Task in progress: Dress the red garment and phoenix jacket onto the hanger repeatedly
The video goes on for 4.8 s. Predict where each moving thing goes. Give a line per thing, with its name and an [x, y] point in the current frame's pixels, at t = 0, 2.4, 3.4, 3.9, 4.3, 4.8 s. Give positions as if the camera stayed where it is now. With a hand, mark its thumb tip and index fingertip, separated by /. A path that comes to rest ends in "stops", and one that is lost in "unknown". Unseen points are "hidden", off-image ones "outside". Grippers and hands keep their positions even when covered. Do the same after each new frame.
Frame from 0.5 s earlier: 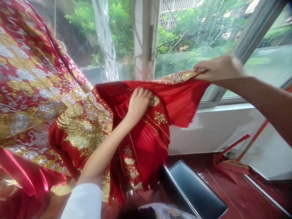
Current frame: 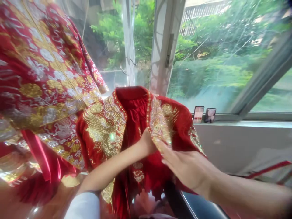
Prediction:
red jacket with gold phoenix embroidery: [146, 131] [147, 130] [136, 127] [137, 129] [139, 128] [135, 127]
red pleated skirt with gold trim: [138, 134] [135, 104] [135, 104] [135, 104] [135, 104] hidden
left hand: [159, 137]/[158, 144] [109, 187]/[111, 183] [130, 163]/[133, 160] [128, 184]/[125, 188] [121, 191]/[120, 193] [136, 196]/[133, 196]

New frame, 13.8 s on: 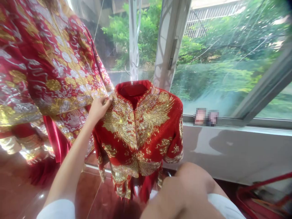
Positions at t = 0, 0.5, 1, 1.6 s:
left hand: [112, 99]/[109, 105] [112, 99]/[109, 106] [114, 100]/[108, 107] [114, 106]/[107, 98]

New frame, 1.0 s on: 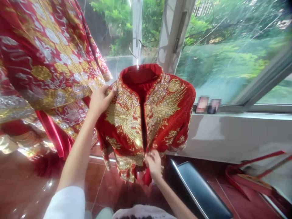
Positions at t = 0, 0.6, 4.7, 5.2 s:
red jacket with gold phoenix embroidery: [145, 122] [148, 122] [190, 198] [190, 198]
left hand: [116, 89]/[110, 97] [117, 96]/[108, 87] [125, 137]/[126, 140] [130, 127]/[128, 124]
right hand: [146, 154]/[152, 156] [185, 127]/[193, 123] unknown

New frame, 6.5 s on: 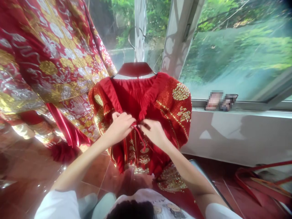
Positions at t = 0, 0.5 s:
right hand: [140, 125]/[139, 127] [139, 129]/[141, 135]

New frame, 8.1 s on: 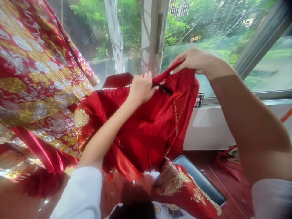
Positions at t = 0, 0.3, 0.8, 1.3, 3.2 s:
red pleated skirt with gold trim: [139, 125] [136, 128] [130, 137] [123, 137] [123, 137]
left hand: [158, 87]/[150, 77] [150, 88]/[152, 68] [95, 100]/[95, 93] [82, 94]/[87, 101] [83, 101]/[81, 110]

